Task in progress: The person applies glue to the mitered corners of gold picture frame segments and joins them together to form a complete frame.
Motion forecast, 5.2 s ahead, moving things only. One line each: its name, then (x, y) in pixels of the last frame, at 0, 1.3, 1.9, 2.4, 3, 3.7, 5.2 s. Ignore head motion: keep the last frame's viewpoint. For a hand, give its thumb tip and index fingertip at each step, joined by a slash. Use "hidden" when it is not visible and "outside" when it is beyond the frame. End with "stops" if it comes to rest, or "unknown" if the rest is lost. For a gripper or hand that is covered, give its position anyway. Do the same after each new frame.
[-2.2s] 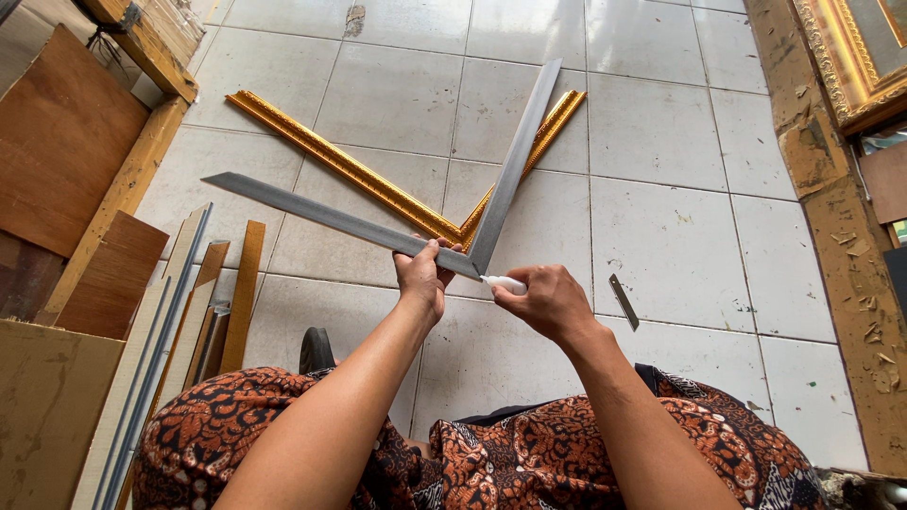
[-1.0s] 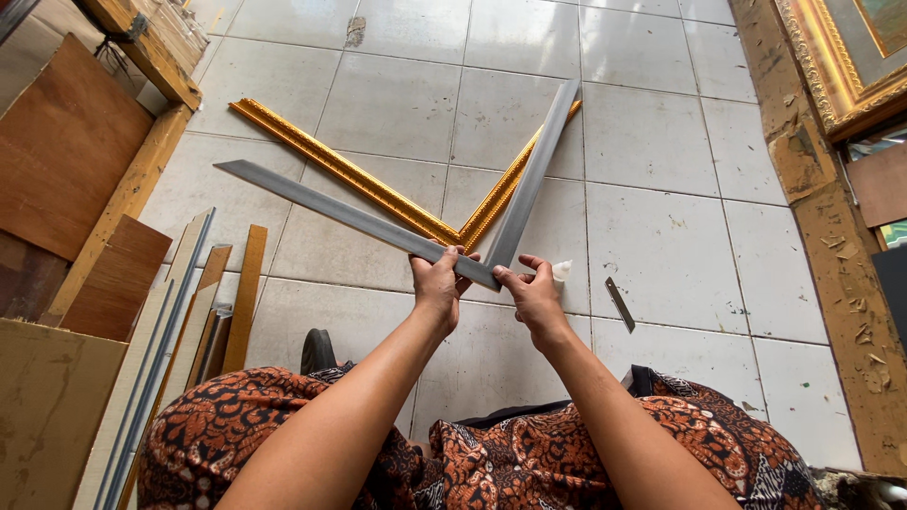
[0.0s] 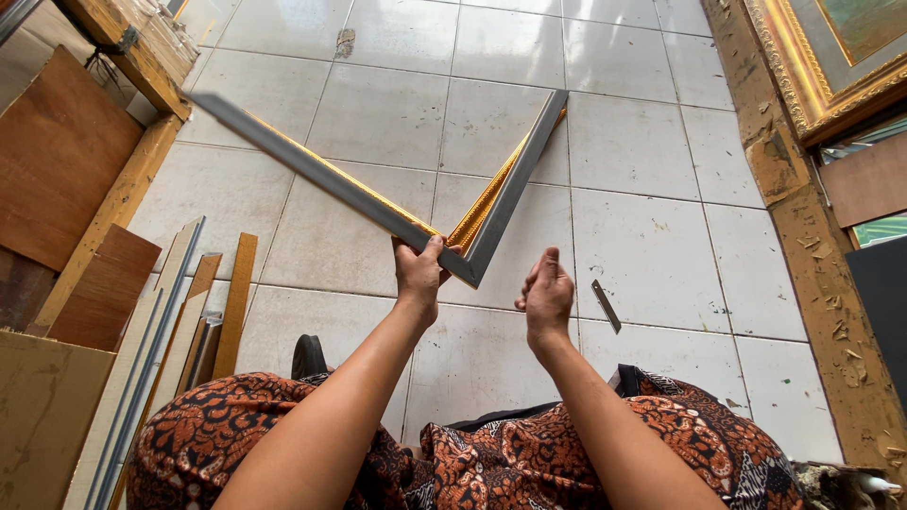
L-shaped gold frame half: (472, 272) (579, 245) (621, 227) (613, 237) (588, 229) (480, 98) (541, 85)
L-shaped gold frame half: (451, 246) (451, 246) (451, 246) (376, 271) (298, 258) (284, 270) (252, 212)
left hand: (441, 236)/(421, 227) (397, 191)/(419, 193) (491, 208)/(488, 203) (437, 258)/(404, 265) (488, 267)/(477, 197) (446, 255)/(442, 214) (446, 296)/(453, 277)
right hand: (557, 247)/(529, 279) (546, 260)/(538, 253) (537, 231)/(524, 222) (540, 242)/(532, 236) (536, 238)/(527, 237) (478, 273)/(471, 281) (488, 275)/(494, 283)

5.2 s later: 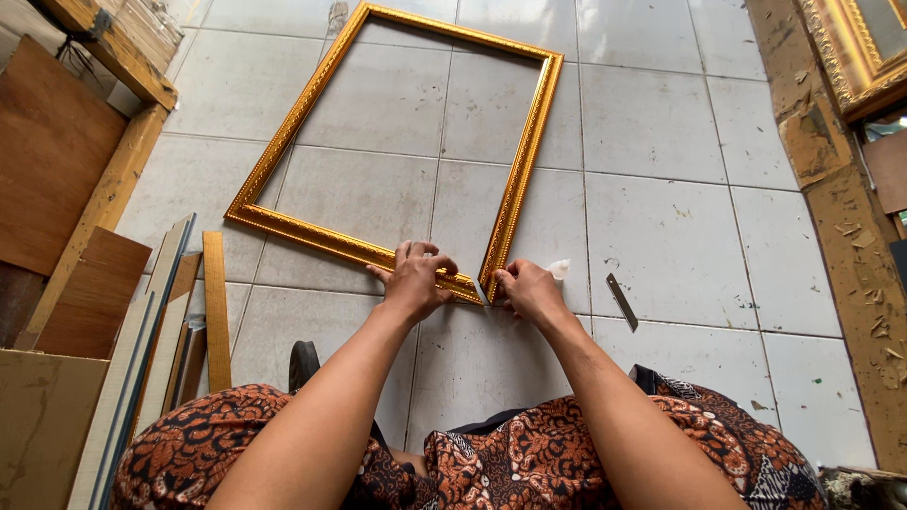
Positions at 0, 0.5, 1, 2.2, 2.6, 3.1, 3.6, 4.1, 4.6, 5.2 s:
left hand: (449, 296)/(457, 275) (460, 300)/(465, 279) (463, 300)/(471, 278) stops

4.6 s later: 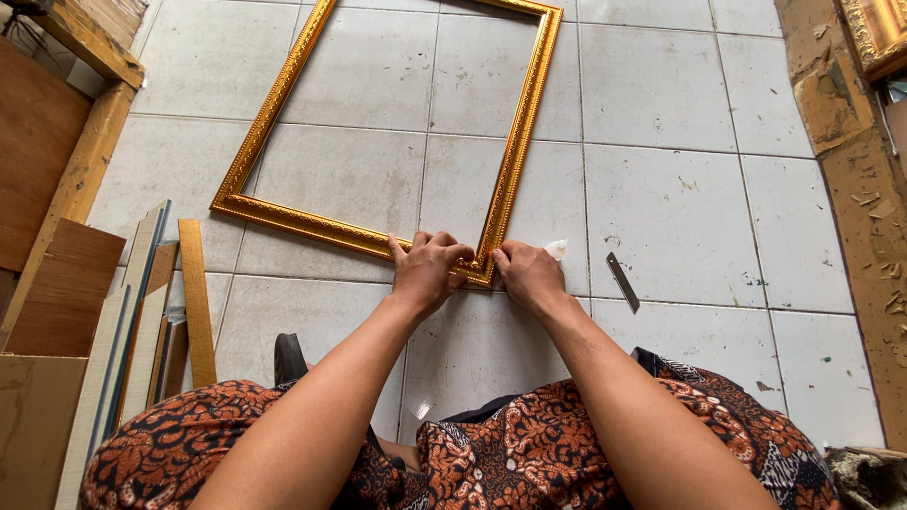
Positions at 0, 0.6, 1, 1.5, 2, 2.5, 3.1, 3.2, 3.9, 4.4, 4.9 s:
small white glue bottle: (556, 251) (556, 251) (556, 251) (556, 251) (554, 255) (544, 256) (508, 308) (508, 306) (506, 306) (506, 306) (549, 260)
left hand: (460, 281)/(470, 261) (461, 281)/(470, 259) (466, 281)/(472, 253) (464, 272)/(497, 268) (468, 267)/(500, 274) stops
right hand: (498, 253)/(500, 270) (498, 251)/(500, 268) (497, 254)/(502, 270) (509, 276)/(499, 284) (541, 273)/(553, 268) (529, 263)/(534, 249) (506, 322)/(519, 312) (502, 322)/(518, 312) (499, 319)/(517, 311) (500, 318)/(515, 310) (540, 273)/(553, 252)

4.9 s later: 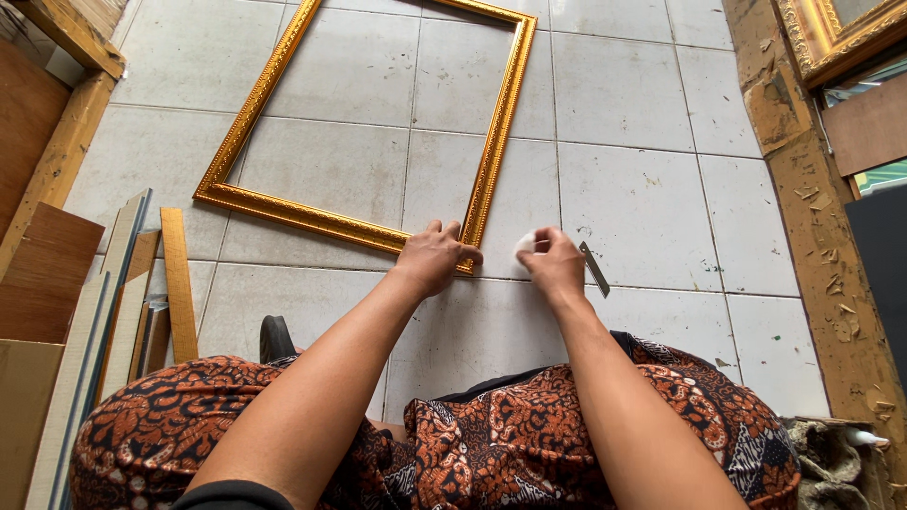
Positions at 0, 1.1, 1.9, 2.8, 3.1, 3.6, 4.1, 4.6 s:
L-shaped gold frame half: (527, 21) (526, 20) (524, 16) (524, 16) (524, 16) (524, 14) (537, 17) (569, 58)
L-shaped gold frame half: (207, 191) (207, 191) (199, 182) (195, 182) (196, 184) (198, 180) (204, 163) (205, 93)
small white glue bottle: (526, 245) (536, 248) (536, 248) (536, 248) (536, 247) (595, 229) stops
left hand: (449, 253)/(480, 262) (452, 257)/(480, 260) (463, 251)/(465, 257) (367, 217)/(366, 234) (385, 235)/(344, 246) (397, 226)/(328, 235) (395, 227)/(326, 227) (349, 205)/(288, 188)
right hand: (517, 259)/(529, 239) (488, 265)/(488, 277) (493, 262)/(490, 280) (497, 270)/(488, 258) (527, 261)/(570, 236) (583, 229)/(599, 231) (576, 240)/(606, 234) (480, 206)/(475, 176)

